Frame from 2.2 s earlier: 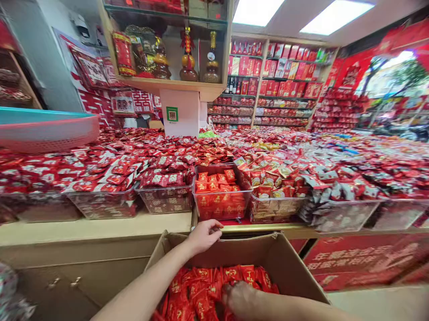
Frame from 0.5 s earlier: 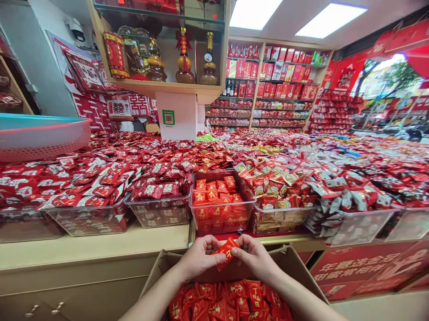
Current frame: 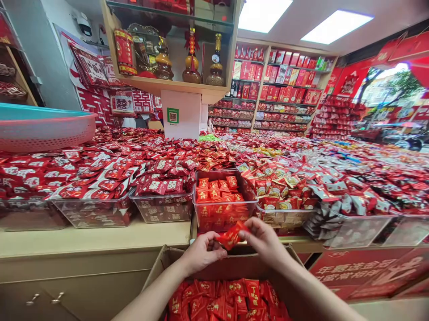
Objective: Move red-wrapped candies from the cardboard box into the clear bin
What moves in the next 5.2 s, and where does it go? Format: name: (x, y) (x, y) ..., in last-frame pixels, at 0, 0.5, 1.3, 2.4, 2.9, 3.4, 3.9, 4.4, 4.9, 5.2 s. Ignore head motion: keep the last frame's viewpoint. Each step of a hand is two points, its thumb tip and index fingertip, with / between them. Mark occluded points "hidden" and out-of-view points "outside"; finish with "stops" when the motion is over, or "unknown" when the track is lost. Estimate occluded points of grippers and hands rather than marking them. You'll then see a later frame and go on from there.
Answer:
red candy packet with gold lettering: (231, 236) (231, 177) hidden hidden hidden hidden hidden hidden hidden hidden
red candy packet with gold lettering: hidden hidden hidden hidden hidden hidden hidden (238, 271) (226, 257) (217, 255)
left hand: (228, 252)/(225, 244) (227, 249)/(224, 246) (225, 249)/(224, 246) (224, 250)/(224, 248) (222, 251)/(223, 250) (226, 250)/(226, 247) (224, 243)/(226, 244) (243, 262)/(238, 234) (229, 244)/(230, 233) (229, 242)/(228, 238)
right hand: (241, 230)/(245, 231) (234, 171)/(230, 172) (224, 183)/(227, 183) (211, 182)/(210, 182) (205, 276)/(214, 277) outside/(230, 295) (237, 306)/(224, 299) (237, 242)/(234, 235) (236, 250)/(230, 234) (234, 259)/(233, 231)

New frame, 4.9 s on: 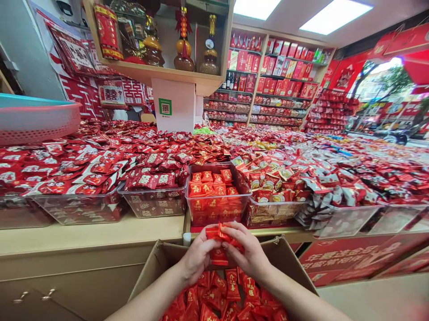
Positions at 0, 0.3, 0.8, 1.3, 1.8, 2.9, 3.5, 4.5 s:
red candy packet with gold lettering: (227, 235) (230, 241) (228, 229) (232, 187) (221, 190) (226, 189) (227, 189) hidden
red candy packet with gold lettering: (218, 251) (208, 248) (202, 237) (203, 242) stops
left hand: (221, 238)/(223, 227) (221, 235)/(220, 232) (213, 229)/(210, 229) (214, 233)/(211, 233) stops
right hand: (227, 244)/(222, 228) (226, 253)/(226, 225) (237, 229)/(238, 224) (236, 181)/(228, 179) (229, 193)/(225, 194) (226, 184)/(226, 186) (228, 188)/(227, 190) (223, 198)/(217, 195)

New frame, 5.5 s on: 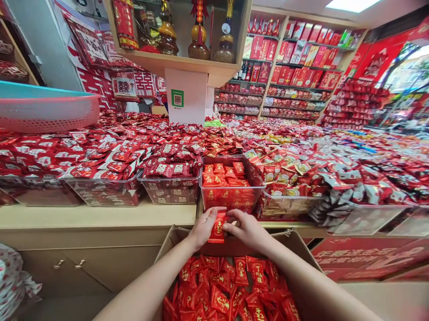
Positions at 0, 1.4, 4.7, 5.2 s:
red candy packet with gold lettering: (218, 227) (268, 174) hidden hidden
left hand: (217, 211)/(226, 210) (236, 215)/(241, 212) (240, 186)/(242, 186) (241, 183)/(246, 185)
right hand: (226, 223)/(226, 220) (280, 175)/(283, 172) (263, 185)/(256, 187) (263, 185)/(257, 187)

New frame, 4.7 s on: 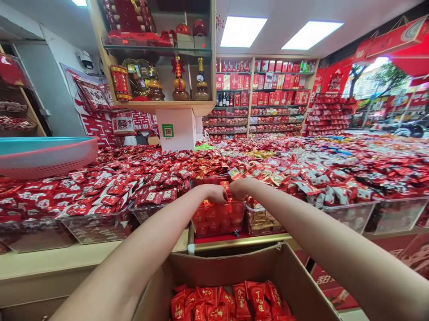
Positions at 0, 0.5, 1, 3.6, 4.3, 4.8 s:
left hand: (225, 205)/(228, 205) (226, 202)/(232, 203) (224, 200)/(229, 199) outside (230, 274)/(235, 292) (228, 267)/(234, 285)
right hand: (245, 202)/(240, 204) (244, 201)/(240, 205) (241, 198)/(237, 201) outside (233, 249)/(234, 251) (231, 257)/(234, 258)

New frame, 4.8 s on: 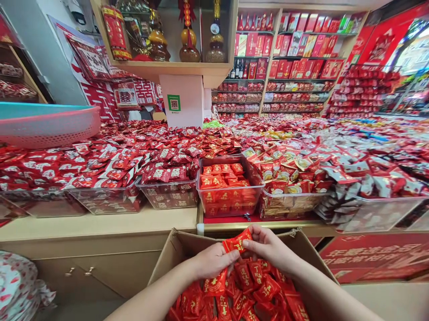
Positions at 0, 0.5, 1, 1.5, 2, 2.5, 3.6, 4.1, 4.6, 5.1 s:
red candy packet with gold lettering: (238, 243) (242, 246) (244, 242) (244, 237) (244, 222) hidden hidden hidden hidden hidden
red candy packet with gold lettering: (215, 283) (217, 279) (220, 280) (219, 279) (220, 279) (218, 276) (220, 255) (225, 240) (225, 247) (248, 168)
left hand: (240, 250)/(244, 266) (238, 245)/(244, 251) (236, 242)/(242, 249) (236, 244)/(237, 258) (232, 239)/(238, 256) (232, 245)/(237, 258) (227, 225)/(227, 226) (226, 230)/(226, 229) (217, 220)/(220, 222) (214, 220)/(216, 220)
right hand: (245, 242)/(246, 241) (245, 249)/(246, 241) (244, 245)/(244, 241) (245, 233)/(248, 229) (247, 225)/(249, 205) unknown

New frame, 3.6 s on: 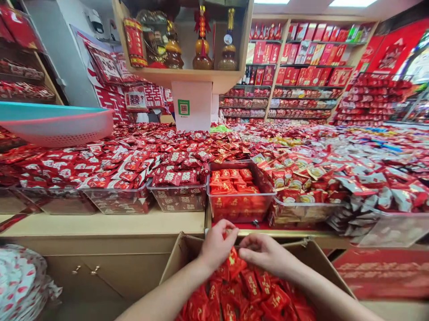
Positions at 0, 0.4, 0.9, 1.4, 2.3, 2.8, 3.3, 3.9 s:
red candy packet with gold lettering: (232, 262) (237, 246) (236, 254) (261, 174) (263, 192) (261, 195) hidden hidden
left hand: (238, 231)/(238, 232) (238, 236)/(237, 235) (228, 226)/(230, 228) (225, 225)/(226, 226) (224, 224)/(225, 224) (224, 224)/(225, 224) (230, 224)/(233, 221) (250, 191)/(253, 192)
right hand: (240, 246)/(243, 251) (242, 256)/(239, 258) (239, 263)/(239, 260) (261, 174)/(262, 174) (270, 188)/(263, 191) (269, 188)/(258, 188) (255, 189)/(257, 190) (258, 187)/(257, 189)

